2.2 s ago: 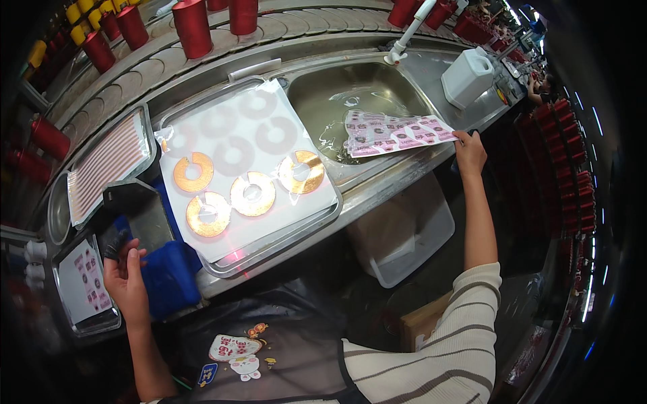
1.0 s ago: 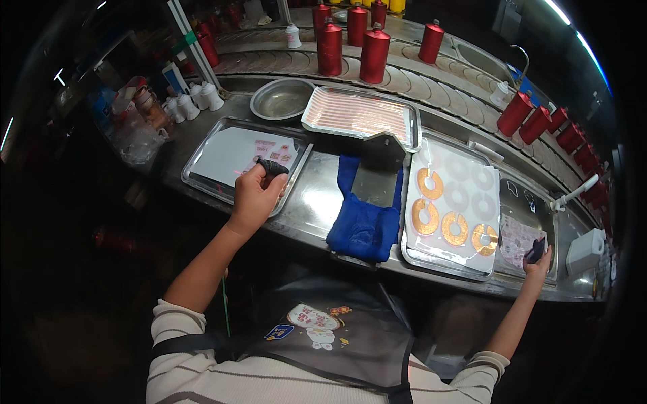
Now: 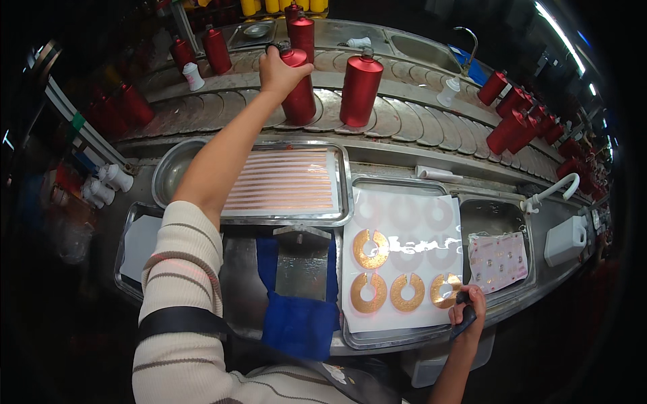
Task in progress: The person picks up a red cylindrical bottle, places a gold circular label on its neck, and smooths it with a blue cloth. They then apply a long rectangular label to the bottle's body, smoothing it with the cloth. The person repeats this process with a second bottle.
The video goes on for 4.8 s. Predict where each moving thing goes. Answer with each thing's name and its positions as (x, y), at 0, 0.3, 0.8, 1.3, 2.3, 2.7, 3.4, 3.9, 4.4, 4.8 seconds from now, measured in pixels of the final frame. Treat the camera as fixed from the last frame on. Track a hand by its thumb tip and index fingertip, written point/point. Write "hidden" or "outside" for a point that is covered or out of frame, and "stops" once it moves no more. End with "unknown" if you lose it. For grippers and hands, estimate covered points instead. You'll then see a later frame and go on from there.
red cylindrical bottle: (297, 89) (187, 176) (208, 272) (219, 281) (215, 278) (198, 277) (198, 277) (204, 271) stops
gold ring label: (370, 248) (370, 248) (370, 248) (397, 215) (353, 245) (279, 274) (208, 276) stops
dark blue scraper: (464, 321) (440, 328) (415, 306) (435, 231) (399, 285) (338, 338) (264, 315) hidden hidden hidden
left hand: (310, 68)/(278, 54) (204, 182)/(185, 117) (196, 311)/(216, 239) (240, 322)/(205, 272) (207, 312)/(205, 244) (241, 330)/(272, 324) (189, 295)/(175, 286) (195, 289)/(195, 244) stops
right hand: (476, 288)/(465, 291) (443, 289)/(432, 291) (396, 274)/(404, 263) (411, 217)/(420, 194) (378, 240)/(374, 230) (303, 279)/(309, 247) (239, 264)/(249, 213) (230, 283)/(254, 219) (227, 284)/(250, 223) (227, 281)/(248, 224)

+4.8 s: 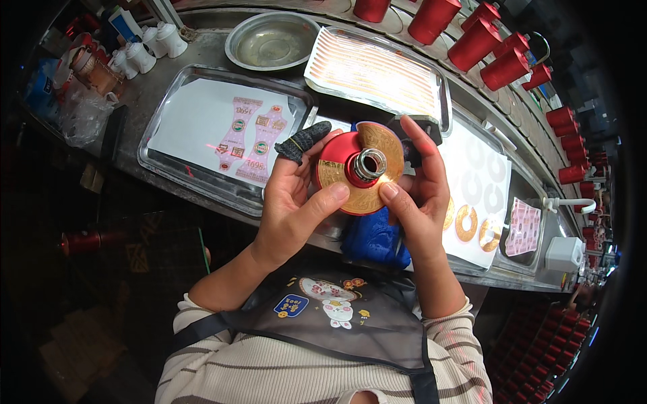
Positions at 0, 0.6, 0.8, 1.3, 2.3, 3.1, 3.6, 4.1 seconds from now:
red cylindrical bottle: (355, 170) (355, 169) (358, 168) (356, 170) (354, 169) (351, 177) (352, 183) (358, 180)
gold ring label: (362, 174) (363, 172) (365, 170) (364, 172) (363, 171) (350, 176) (353, 185) (356, 180)
left hand: (343, 188)/(329, 133) (341, 185)/(329, 130) (344, 184)/(331, 129) (343, 173)/(333, 127) (356, 228)/(336, 207) (349, 229)/(342, 140) (351, 233)/(346, 136) (345, 212)/(353, 136)
right hand: (383, 186)/(401, 126) (380, 180)/(401, 121) (383, 177)/(404, 121) (374, 188)/(402, 121) (378, 173)/(392, 118) (373, 177)/(377, 124) (380, 177)/(393, 123) (377, 187)/(385, 147)

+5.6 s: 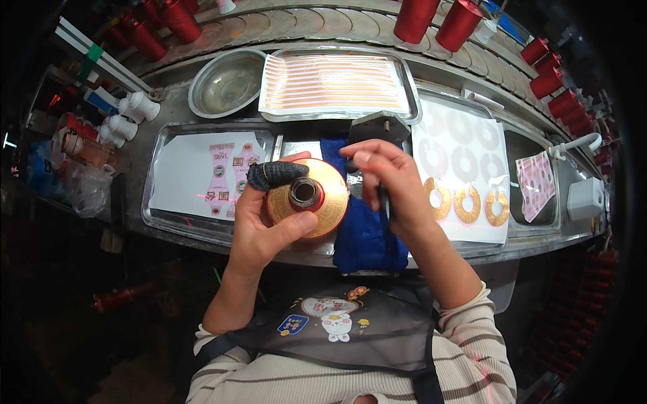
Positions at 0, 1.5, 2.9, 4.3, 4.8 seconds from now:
red cylindrical bottle: (306, 200) (321, 194) hidden (332, 191) (336, 212)
gold ring label: (307, 200) (324, 188) hidden (333, 188) (337, 211)
dark blue scraper: (383, 200) (336, 224) hidden (339, 248) (395, 204)
left hand: (311, 221)/(302, 161) (349, 216)/(303, 168) (280, 178)/(242, 149) (353, 216)/(311, 188) (358, 245)/(326, 186)
right hand: (363, 160)/(350, 149) (353, 236)/(329, 229) (288, 232)/(305, 225) (348, 280)/(328, 284) (379, 206)/(386, 185)

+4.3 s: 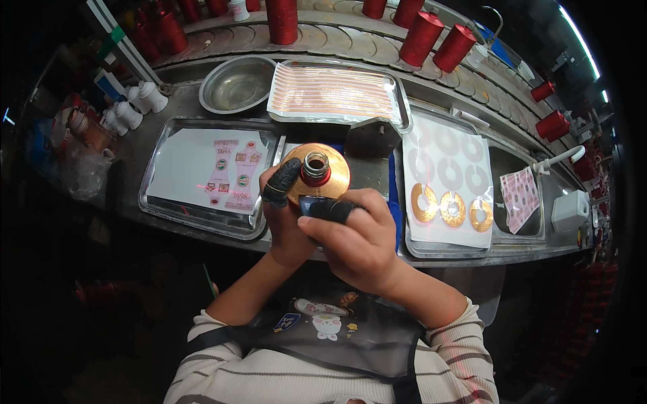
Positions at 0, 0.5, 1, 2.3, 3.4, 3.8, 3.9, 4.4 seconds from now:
red cylindrical bottle: (314, 178) (316, 194) (302, 189) (304, 168) (351, 200) (355, 192) (357, 192) (362, 194)
gold ring label: (315, 175) (317, 194) (305, 187) (308, 160) hidden hidden hidden hidden
dark blue scraper: (313, 206) (366, 177) (332, 133) (325, 195) (380, 263) (386, 246) (387, 247) (401, 242)
left hand: (333, 203)/(295, 172) (336, 229)/(309, 170) (301, 244)/(288, 150) (330, 196)/(286, 147) (370, 181)/(337, 151) (377, 176)/(340, 150) (379, 177)/(339, 146) (227, 155)/(226, 144)
right hand: (322, 245)/(301, 234) (352, 178)/(358, 161) (324, 131)/(330, 122) (332, 203)/(321, 191) (359, 269)/(379, 201) (363, 258)/(384, 194) (365, 258)/(386, 195) (378, 259)/(394, 196)

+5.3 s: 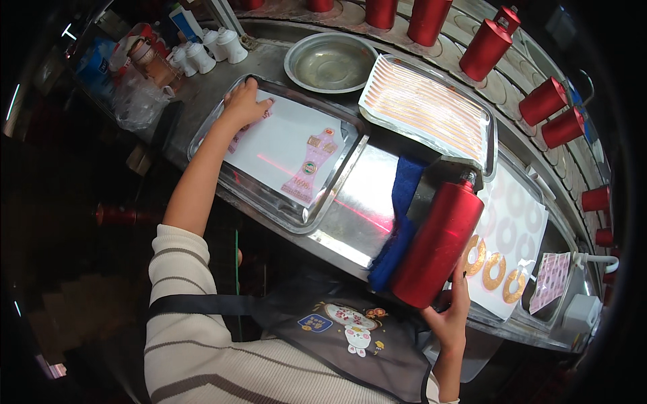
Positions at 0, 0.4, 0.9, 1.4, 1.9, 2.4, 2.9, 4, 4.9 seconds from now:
long pink label with gold lettering: (246, 124) (245, 112) (344, 215) (471, 283) (444, 246) (448, 249) (450, 248) (450, 251) (446, 253)
dark blue scraper: (443, 300) (444, 302) (435, 297) (454, 314) (435, 303) hidden hidden (446, 286) (448, 282)
left hand: (269, 104)/(253, 90) (248, 87)/(243, 84) (317, 194)/(322, 178) (468, 220)/(475, 198) (432, 208)/(444, 168) (408, 288)/(444, 222) (412, 287)/(429, 206) (409, 261)/(434, 204) (407, 278)/(438, 217)
right hand: (417, 301)/(460, 253) (417, 303)/(460, 254) (420, 295)/(457, 252) (451, 291)/(468, 260) (410, 290)/(442, 250) (424, 276)/(458, 227) (429, 274)/(461, 220) (441, 268)/(463, 221) (412, 299)/(455, 225)

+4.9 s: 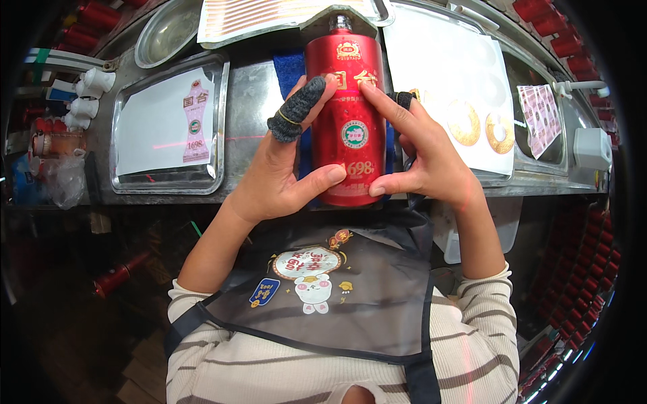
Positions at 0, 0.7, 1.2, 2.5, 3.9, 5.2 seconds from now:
dark blue scraper: (400, 158) (404, 159) (405, 171) (387, 31) (420, 188) (375, 175)
left hand: (342, 177)/(326, 86) (344, 187)/(326, 83) (348, 189)/(323, 85) (353, 203)/(309, 98) (353, 198)/(332, 139) (333, 178)/(328, 138)
right hand: (369, 199)/(368, 87) (368, 193)/(370, 82) (359, 158)/(359, 62) (366, 52)/(373, 25) (413, 170)/(429, 167) (365, 175)/(361, 161)

